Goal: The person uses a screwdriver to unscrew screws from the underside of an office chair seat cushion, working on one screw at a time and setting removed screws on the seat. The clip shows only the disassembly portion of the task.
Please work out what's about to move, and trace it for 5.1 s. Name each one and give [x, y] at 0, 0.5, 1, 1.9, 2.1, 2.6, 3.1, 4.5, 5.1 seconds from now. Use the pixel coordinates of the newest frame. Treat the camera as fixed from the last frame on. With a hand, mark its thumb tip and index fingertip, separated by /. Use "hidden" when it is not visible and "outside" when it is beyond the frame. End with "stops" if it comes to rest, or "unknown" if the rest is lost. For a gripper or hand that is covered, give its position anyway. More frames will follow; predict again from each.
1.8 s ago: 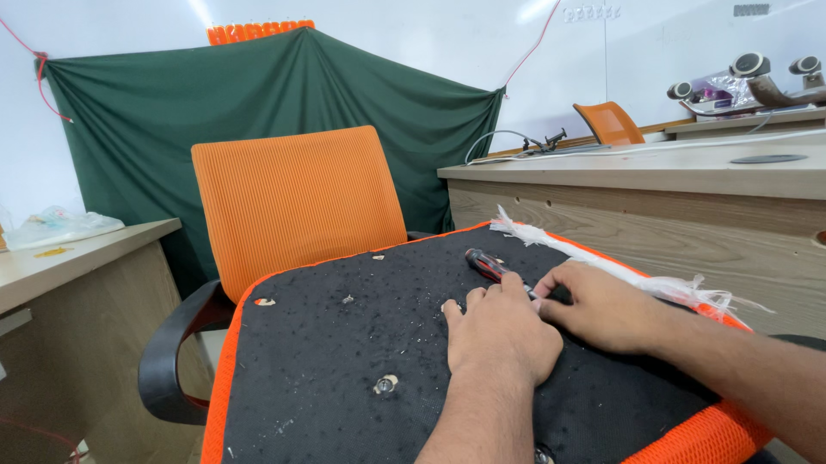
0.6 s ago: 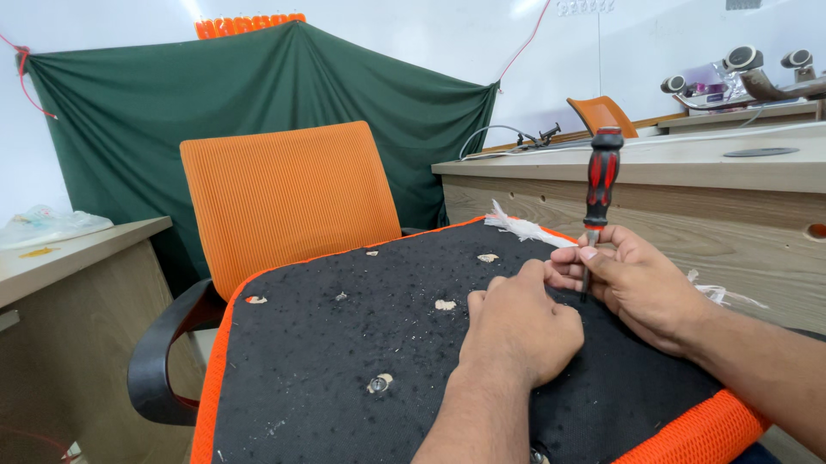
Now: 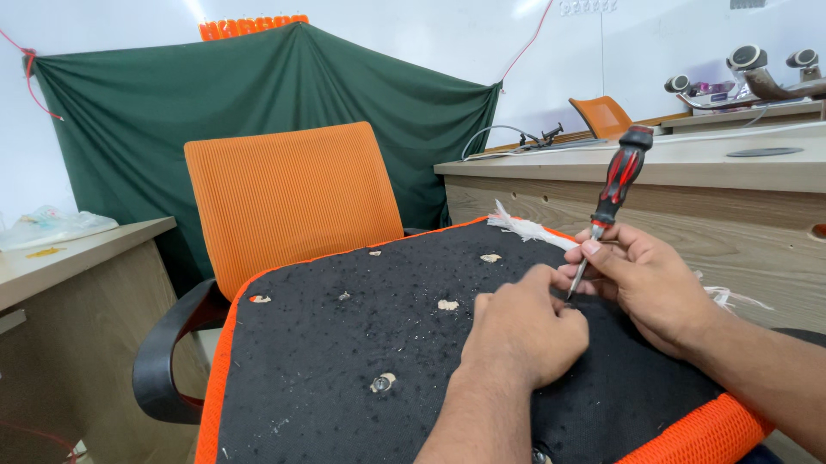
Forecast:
red and black screwdriver: [603, 217] [591, 219] [576, 224] [570, 222] [570, 220] [568, 218] [574, 217] [600, 213] [598, 216]
left hand: [565, 319]/[560, 290] [570, 320]/[569, 298] [568, 317]/[567, 306] [568, 328]/[567, 305] [569, 327]/[568, 305] [567, 325]/[569, 313] [551, 328]/[534, 306] [555, 328]/[560, 292] [569, 321]/[571, 296]
right hand: [592, 244]/[581, 246] [584, 250]/[570, 246] [566, 266]/[553, 256] [565, 270]/[550, 264] [570, 266]/[550, 259] [569, 262]/[545, 264] [568, 264]/[547, 259] [586, 259]/[569, 252] [586, 262]/[569, 257]

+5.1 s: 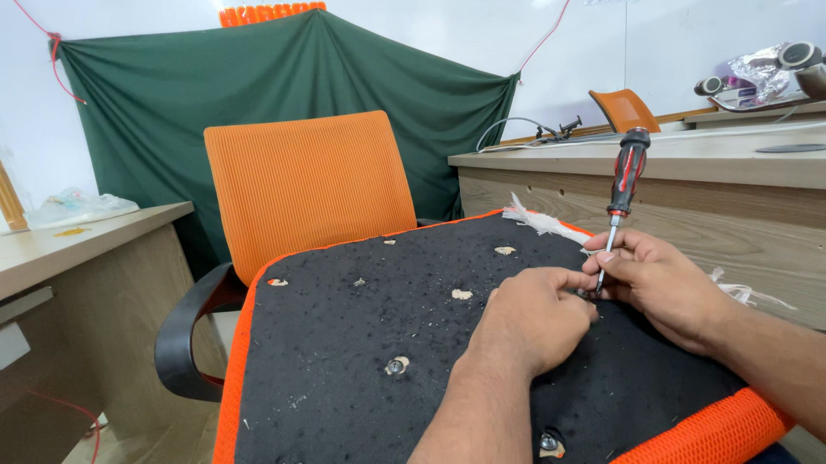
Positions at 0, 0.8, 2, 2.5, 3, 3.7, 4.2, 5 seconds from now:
red and black screwdriver: [618, 209] [522, 242] [528, 281] stops
left hand: [587, 311]/[589, 287] [552, 249]/[522, 255] [544, 295]/[508, 267] stops
right hand: [604, 254]/[587, 250] [566, 291]/[540, 285] [576, 300]/[567, 279] [580, 292]/[584, 276] [576, 294]/[587, 281] [575, 293]/[576, 276] [573, 296]/[575, 278] [580, 294]/[581, 278]

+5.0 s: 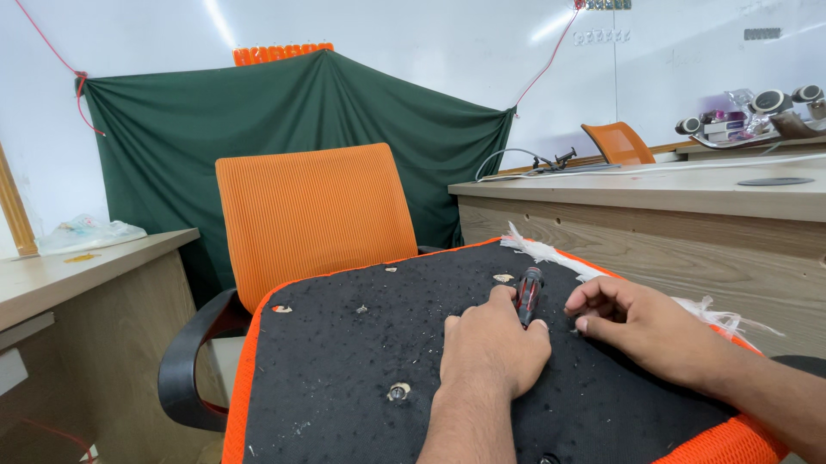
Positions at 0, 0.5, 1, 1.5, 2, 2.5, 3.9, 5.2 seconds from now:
red and black screwdriver: [527, 313] [525, 312] [525, 314] [485, 291] [474, 330] [447, 332] [406, 272] [389, 296]
dark metal screw: [577, 327] [578, 325] [576, 324] [505, 332] [426, 342] hidden [418, 374] hidden
left hand: [540, 328]/[505, 303] [540, 328]/[506, 301] [537, 329]/[506, 302] [509, 288]/[481, 274] [406, 379]/[403, 357] [395, 406]/[388, 408] [400, 400]/[379, 415] [400, 395]/[376, 411]
right hand: [575, 325]/[576, 309] [574, 327]/[572, 310] [577, 312]/[578, 307] [529, 286]/[510, 305] [450, 313]/[440, 325] [421, 338]/[408, 340] [390, 279]/[379, 262] [388, 351]/[377, 347]

